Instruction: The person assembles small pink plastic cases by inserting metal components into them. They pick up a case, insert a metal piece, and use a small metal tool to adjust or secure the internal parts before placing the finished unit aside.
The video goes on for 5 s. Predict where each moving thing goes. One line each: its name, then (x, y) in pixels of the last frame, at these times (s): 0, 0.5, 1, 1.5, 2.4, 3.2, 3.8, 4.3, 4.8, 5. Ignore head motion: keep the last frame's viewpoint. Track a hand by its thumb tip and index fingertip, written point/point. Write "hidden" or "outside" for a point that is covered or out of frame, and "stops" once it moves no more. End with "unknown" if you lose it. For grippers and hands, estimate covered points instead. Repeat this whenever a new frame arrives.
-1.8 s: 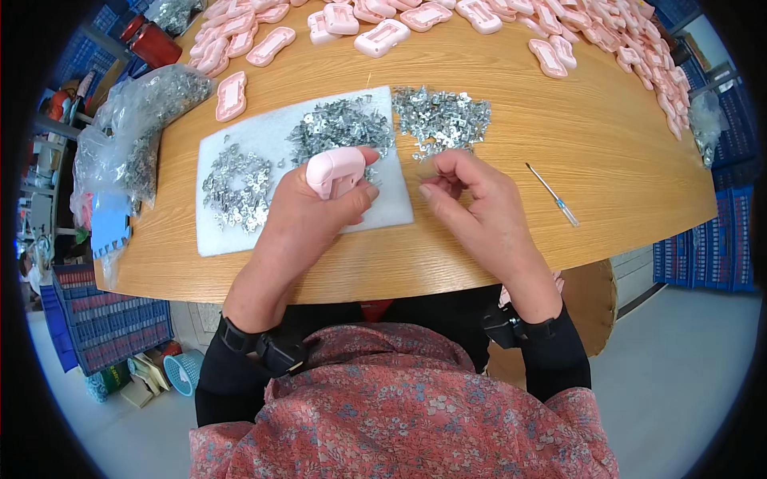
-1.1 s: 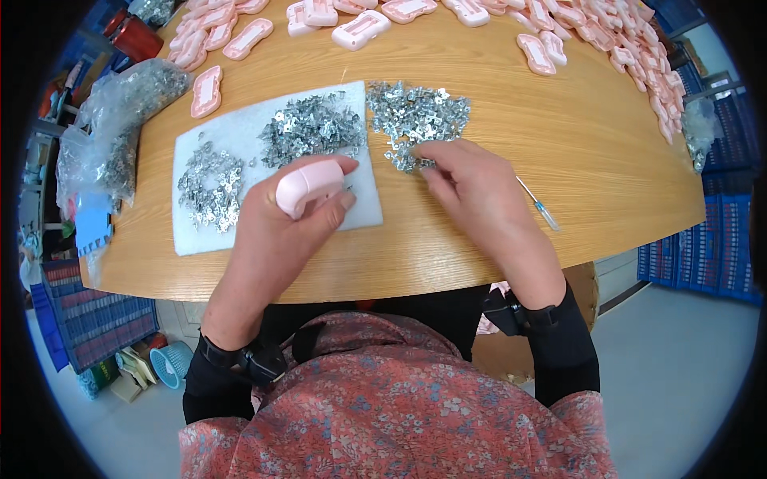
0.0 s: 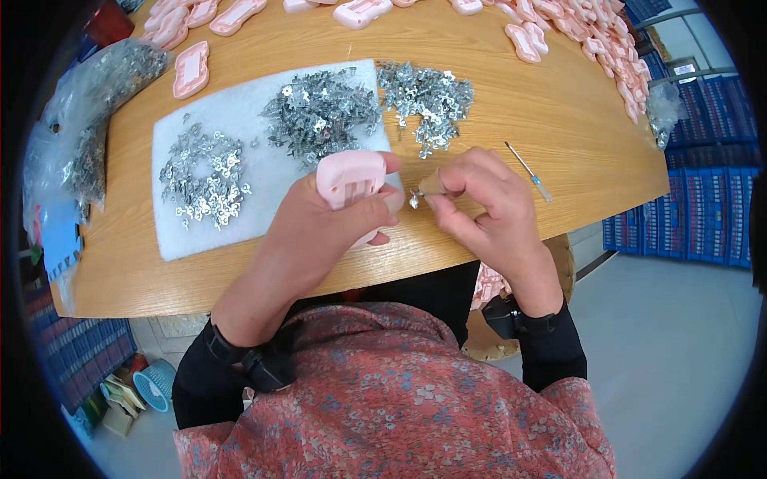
pink plastic case: (355, 192) (356, 182) (352, 218) (342, 157) (367, 219) (378, 219) (376, 220) (392, 238) (340, 204) (340, 205)
small metal contact piece: (416, 198) (408, 188) (381, 194) (392, 223) (401, 201) (389, 193) (386, 194) hidden hidden hidden
left hand: (394, 201)/(395, 168) (398, 190)/(393, 150) (318, 153)/(392, 172) (273, 112)/(366, 98) (356, 180)/(397, 180) (365, 189)/(393, 180) (360, 184)/(391, 173) (379, 219)/(397, 188) (345, 177)/(378, 166) (345, 177)/(379, 168)
right hand: (439, 196)/(445, 190) (416, 205)/(422, 199) (396, 202)/(397, 189) (400, 229)/(390, 223) (413, 210)/(418, 201) (404, 195)/(417, 187) (402, 194)/(397, 183) (408, 204)/(401, 195) (419, 192)/(413, 174) (397, 204)/(393, 184)

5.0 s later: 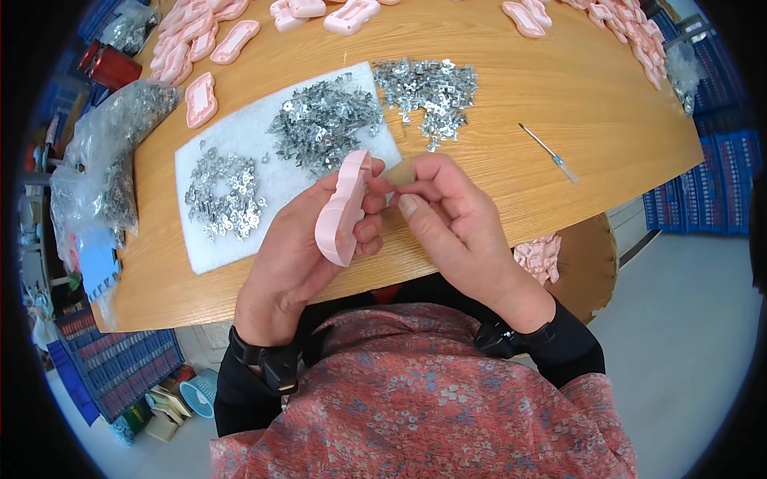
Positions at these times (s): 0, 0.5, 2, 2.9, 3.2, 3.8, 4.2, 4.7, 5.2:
pink plastic case: (344, 208) (419, 184) (289, 242) (315, 237) (320, 236) (318, 237) (316, 238) (334, 245) (301, 252)
small metal contact piece: hidden hidden (296, 206) (318, 210) (319, 212) (319, 211) (320, 211) hidden hidden
left hand: (344, 181)/(380, 168) (388, 192)/(398, 157) (248, 214)/(295, 184) (281, 207)/(325, 186) (286, 207)/(326, 185) (287, 213)/(327, 188) (281, 210)/(326, 185) (333, 233)/(331, 196) (302, 224)/(329, 213)
right hand: (398, 202)/(392, 182) (431, 207)/(437, 169) (301, 208)/(304, 185) (325, 210)/(329, 194) (333, 211)/(329, 197) (349, 217)/(330, 204) (338, 210)/(339, 180) (348, 215)/(345, 189) (348, 229)/(337, 194)

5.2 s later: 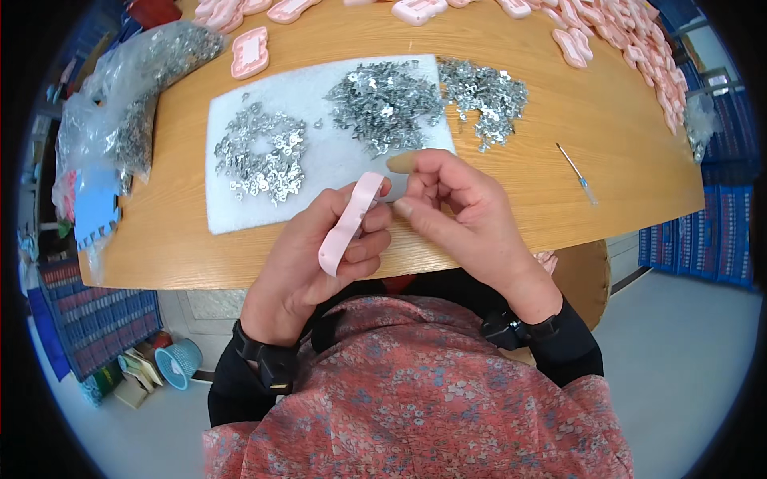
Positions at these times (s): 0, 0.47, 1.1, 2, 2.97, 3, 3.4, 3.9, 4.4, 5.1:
pink plastic case: (350, 224) (364, 240) (343, 212) (358, 203) (375, 188) (377, 187) (372, 222) (340, 239) (341, 238) (328, 229)
small metal contact piece: hidden hidden hidden hidden (427, 184) (427, 185) (468, 160) hidden hidden hidden
left hand: (355, 195)/(387, 189) (370, 211)/(405, 202) (331, 190)/(348, 158) (381, 191)/(395, 158) (413, 186)/(412, 150) (414, 187)/(413, 151) (404, 225)/(409, 196) (370, 241)/(382, 214) (365, 245)/(383, 217) (347, 220)/(363, 193)
right hand: (404, 208)/(398, 172) (423, 207)/(419, 187) (488, 151)/(495, 139) (461, 119)/(462, 107) (450, 179)/(449, 161) (448, 181)/(447, 164) (479, 162)/(483, 148) (395, 128)/(390, 110) (352, 126)/(334, 114) (350, 136)/(338, 123)

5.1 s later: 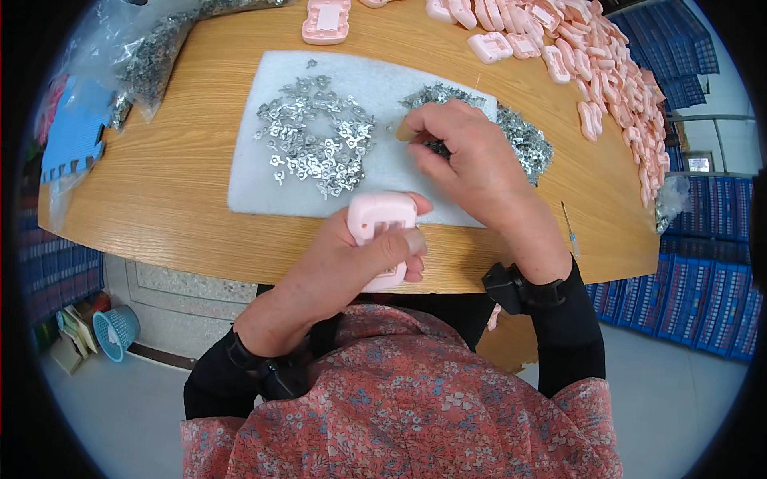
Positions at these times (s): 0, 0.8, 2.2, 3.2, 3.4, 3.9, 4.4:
pink plastic case: (382, 238) (370, 182) (386, 167) (390, 172) (391, 171) (397, 166) (401, 171)
small metal spring contact: hidden (420, 171) (445, 174) (440, 176) (442, 175) (451, 170) (451, 170)
left hand: (415, 235)/(422, 211) (411, 172)/(403, 140) (433, 177)/(419, 131) (434, 167)/(424, 135) (433, 167)/(425, 133) (441, 173)/(433, 133) (443, 177)/(436, 137)
right hand: (419, 150)/(415, 134) (441, 170)/(433, 149) (449, 178)/(455, 150) (452, 185)/(466, 165) (454, 186)/(467, 164) (466, 177)/(473, 148) (464, 174)/(467, 150)

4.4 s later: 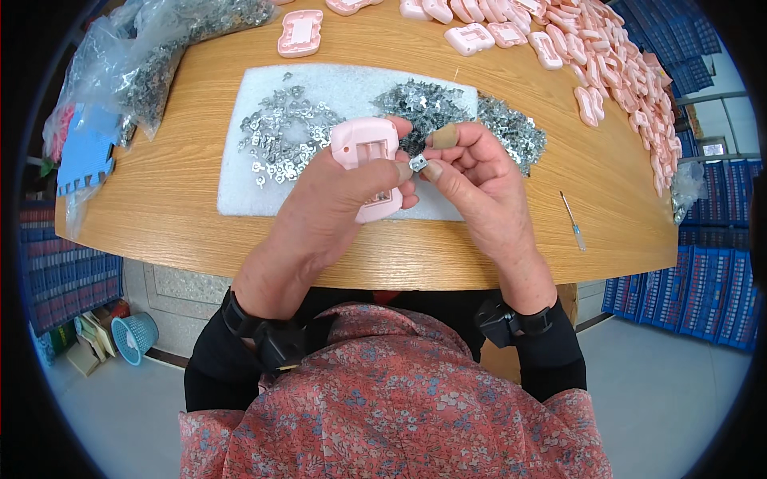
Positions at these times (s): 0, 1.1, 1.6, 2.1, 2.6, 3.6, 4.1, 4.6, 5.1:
pink plastic case: (368, 168) (375, 154) (365, 149) (365, 153) (381, 173) (385, 166) (389, 205) (398, 214) (405, 220)
small metal spring contact: (418, 163) (431, 171) (442, 173) (428, 173) (436, 178) (428, 184) (423, 188) (411, 194) (412, 199)
left hand: (405, 169)/(405, 132) (410, 175)/(414, 141) (404, 168)/(407, 137) (408, 162)/(406, 133) (425, 171)/(420, 142) (429, 175)/(426, 139) (364, 138)/(430, 162) (383, 144)/(434, 172) (392, 150)/(437, 192)
right hand: (432, 165)/(433, 141) (435, 174)/(436, 144) (444, 170)/(447, 143) (436, 180)/(440, 167) (447, 180)/(451, 164) (454, 184)/(456, 169) (436, 196)/(441, 175) (426, 200)/(431, 182) (425, 198)/(430, 180)

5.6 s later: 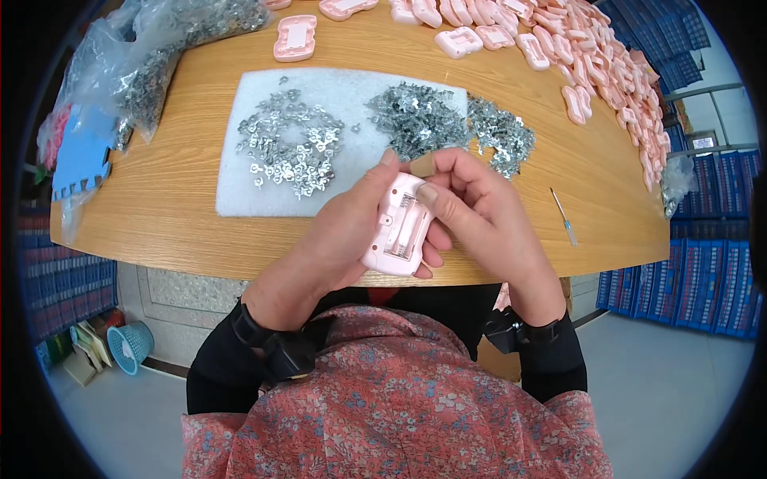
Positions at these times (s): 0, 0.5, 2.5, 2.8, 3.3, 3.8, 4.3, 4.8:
pink plastic case: (399, 225) (410, 228) (555, 311) hidden hidden hidden hidden hidden
pink plastic case: (458, 42) (458, 42) (458, 42) (458, 42) (458, 46) (494, 58) (380, 217) (392, 223)
left hand: (392, 153)/(443, 190) (406, 199)/(423, 176) (445, 221)/(460, 230) (431, 242)/(445, 238) (390, 233)/(408, 224) (410, 213)/(426, 199) (400, 186)/(414, 171) (394, 171)/(436, 188)
right hand: (422, 194)/(418, 184) (434, 191)/(431, 179) (577, 310)/(575, 305) (579, 225)/(580, 212) (463, 58)/(450, 35) (498, 76)/(501, 44) (509, 185)/(508, 173) (492, 194)/(497, 181)

